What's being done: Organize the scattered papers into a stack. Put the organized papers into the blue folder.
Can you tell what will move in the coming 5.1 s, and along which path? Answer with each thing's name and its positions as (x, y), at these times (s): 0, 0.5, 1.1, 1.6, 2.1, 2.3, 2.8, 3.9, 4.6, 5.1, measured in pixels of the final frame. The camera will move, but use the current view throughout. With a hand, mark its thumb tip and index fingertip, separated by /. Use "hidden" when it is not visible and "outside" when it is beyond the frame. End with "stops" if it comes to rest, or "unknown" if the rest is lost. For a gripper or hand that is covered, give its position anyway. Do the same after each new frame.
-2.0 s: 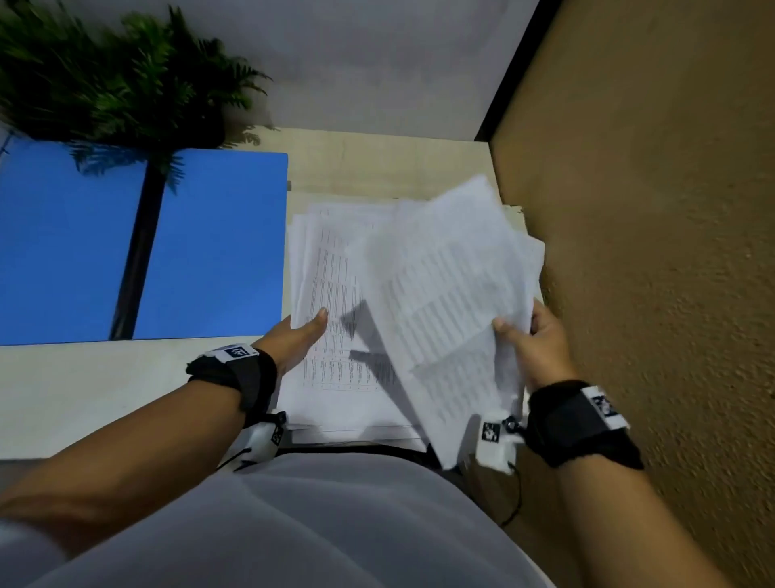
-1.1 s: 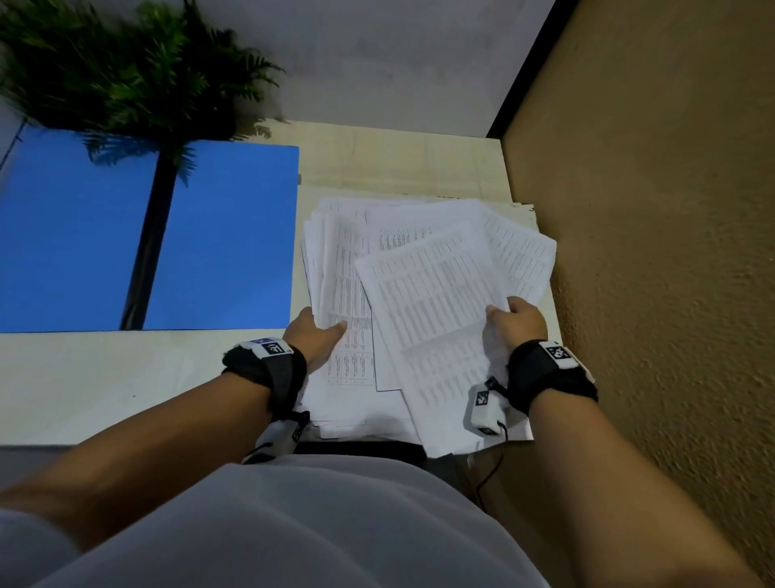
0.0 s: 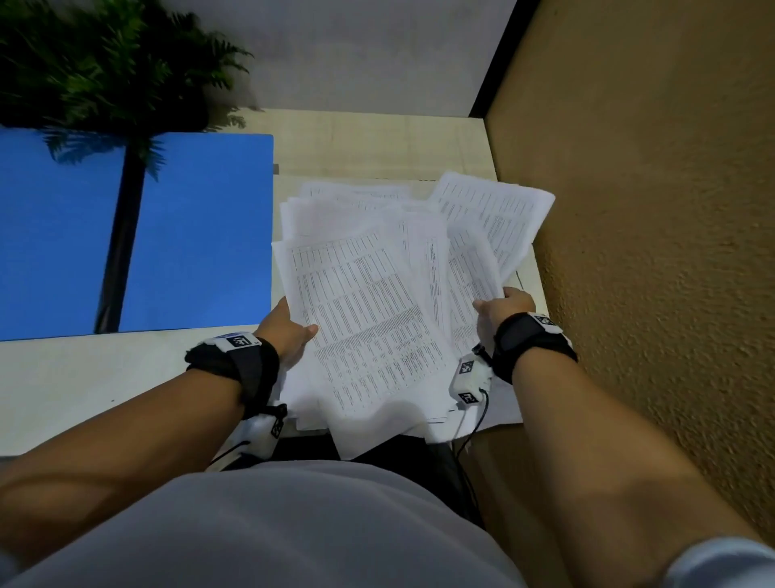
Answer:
stack of printed white papers: (381, 313) (361, 310) (372, 310) (383, 298) (452, 112) (451, 123) (468, 179) (458, 197) (460, 203) (450, 198)
left hand: (314, 327)/(307, 298) (319, 316)/(310, 298) (300, 288)/(291, 299) (345, 314)/(329, 285) (365, 200)/(355, 168) (377, 201)/(356, 163) (416, 189)/(370, 138) (384, 58)/(364, 70) (371, 69)/(373, 56) (361, 77)/(378, 35)
right hand: (477, 304)/(483, 297) (573, 175)/(572, 180) (466, 300)/(457, 296) (423, 317)/(448, 293) (490, 204)/(505, 173) (491, 201)/(514, 168) (619, 169)/(594, 190) (557, 122)/(558, 110) (594, 115)/(603, 103) (560, 120)/(569, 85)

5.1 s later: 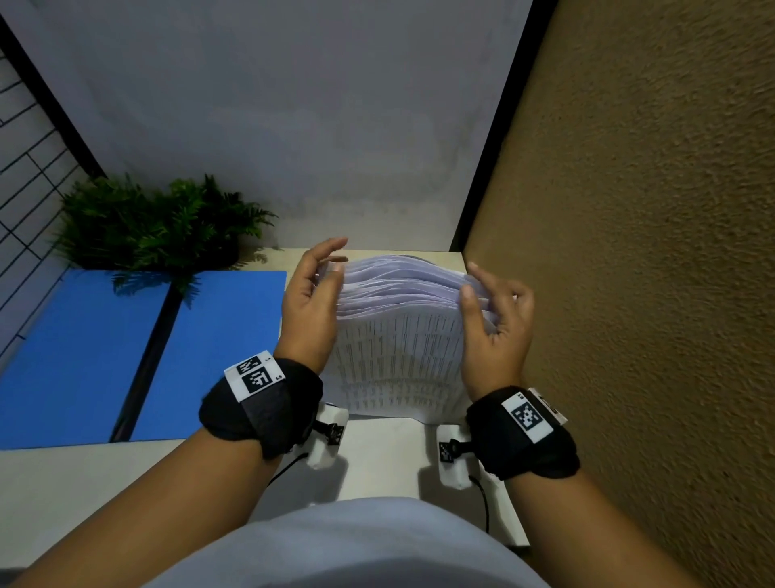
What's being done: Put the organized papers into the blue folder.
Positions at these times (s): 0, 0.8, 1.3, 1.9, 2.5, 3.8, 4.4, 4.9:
left hand: (336, 264)/(347, 241) (342, 261)/(349, 261) (359, 274)/(341, 262) (390, 327)/(346, 278) (386, 336)/(373, 308) (337, 269)/(335, 272) (336, 275)/(326, 267) (366, 295)/(327, 261)
right hand: (467, 290)/(472, 268) (502, 286)/(497, 278) (467, 285)/(471, 274) (472, 281)/(473, 273) (430, 341)/(445, 311) (447, 312)/(453, 285) (497, 302)/(494, 296) (456, 303)/(463, 279)

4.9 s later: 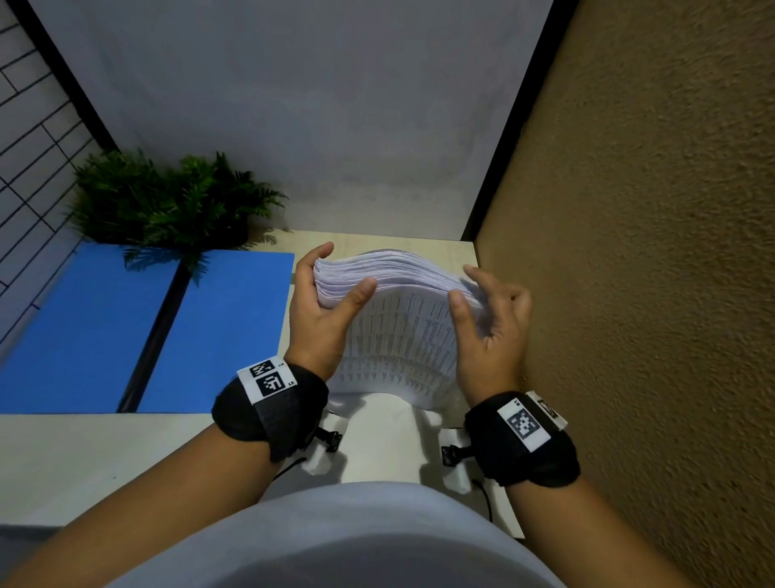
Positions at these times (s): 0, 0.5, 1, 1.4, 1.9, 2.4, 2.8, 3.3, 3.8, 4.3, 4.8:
stack of printed white papers: (397, 327) (398, 319) (401, 317) (408, 315) (402, 313) (396, 320) (402, 324) (399, 316) (402, 307) (412, 312) (403, 322)
left hand: (369, 281)/(332, 244) (388, 318)/(331, 245) (390, 311)/(319, 238) (387, 306)/(368, 275) (378, 285)/(357, 261) (378, 293)/(341, 246) (338, 246)/(331, 227) (396, 302)/(326, 241) (396, 305)/(335, 243) (391, 299)/(377, 288) (383, 316)/(364, 280)
right hand: (461, 293)/(471, 268) (457, 274)/(466, 263) (461, 275)/(472, 274) (442, 293)/(481, 273) (440, 296)/(460, 276) (431, 295)/(495, 252) (458, 273)/(472, 252) (446, 273)/(456, 267) (444, 278)/(467, 263) (432, 300)/(451, 282) (430, 312)/(464, 277)

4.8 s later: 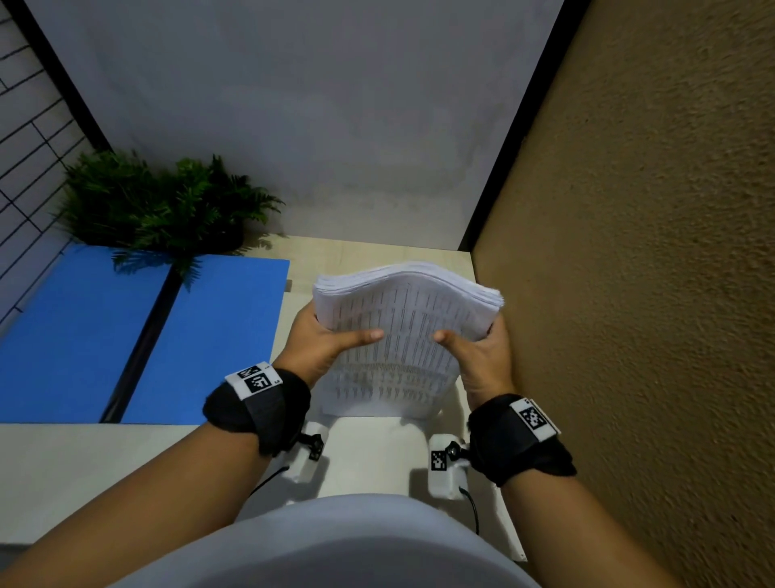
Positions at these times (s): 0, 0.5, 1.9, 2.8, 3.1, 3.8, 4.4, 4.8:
stack of printed white papers: (400, 339) (396, 339) (406, 366) (405, 375) (404, 374) (393, 373) (398, 317) (400, 354)
left hand: (379, 333)/(361, 294) (362, 318)/(328, 283) (336, 366)/(324, 342) (321, 339)/(317, 329) (342, 354)/(324, 333) (339, 369)/(331, 343) (344, 322)/(328, 285) (375, 354)/(361, 325)
right hand: (427, 331)/(463, 294) (428, 333)/(437, 318) (476, 390)/(489, 375) (475, 391)/(473, 373) (475, 395)/(485, 363) (473, 376)/(465, 345) (442, 336)/(447, 330) (422, 358)/(442, 335)

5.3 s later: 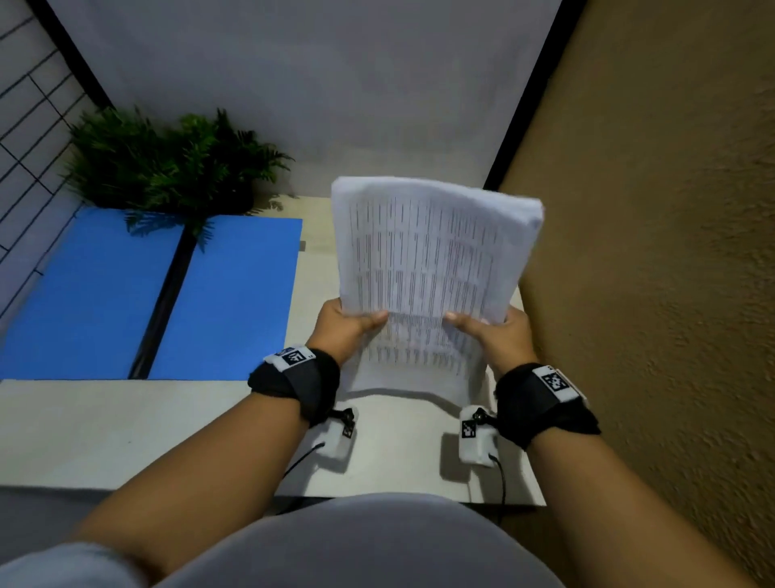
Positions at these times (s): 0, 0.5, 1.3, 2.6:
stack of printed white papers: (426, 285) (345, 296) (287, 323) hidden
blue folder with black spine: (167, 297) (155, 291) (195, 347) (255, 342)
left hand: (385, 316)/(379, 301) (186, 327)/(181, 320) (205, 422)/(195, 427) (223, 367)/(208, 342)
right hand: (447, 320)/(461, 299) (376, 348)/(376, 331) (313, 365)/(319, 351) (329, 322)/(322, 352)

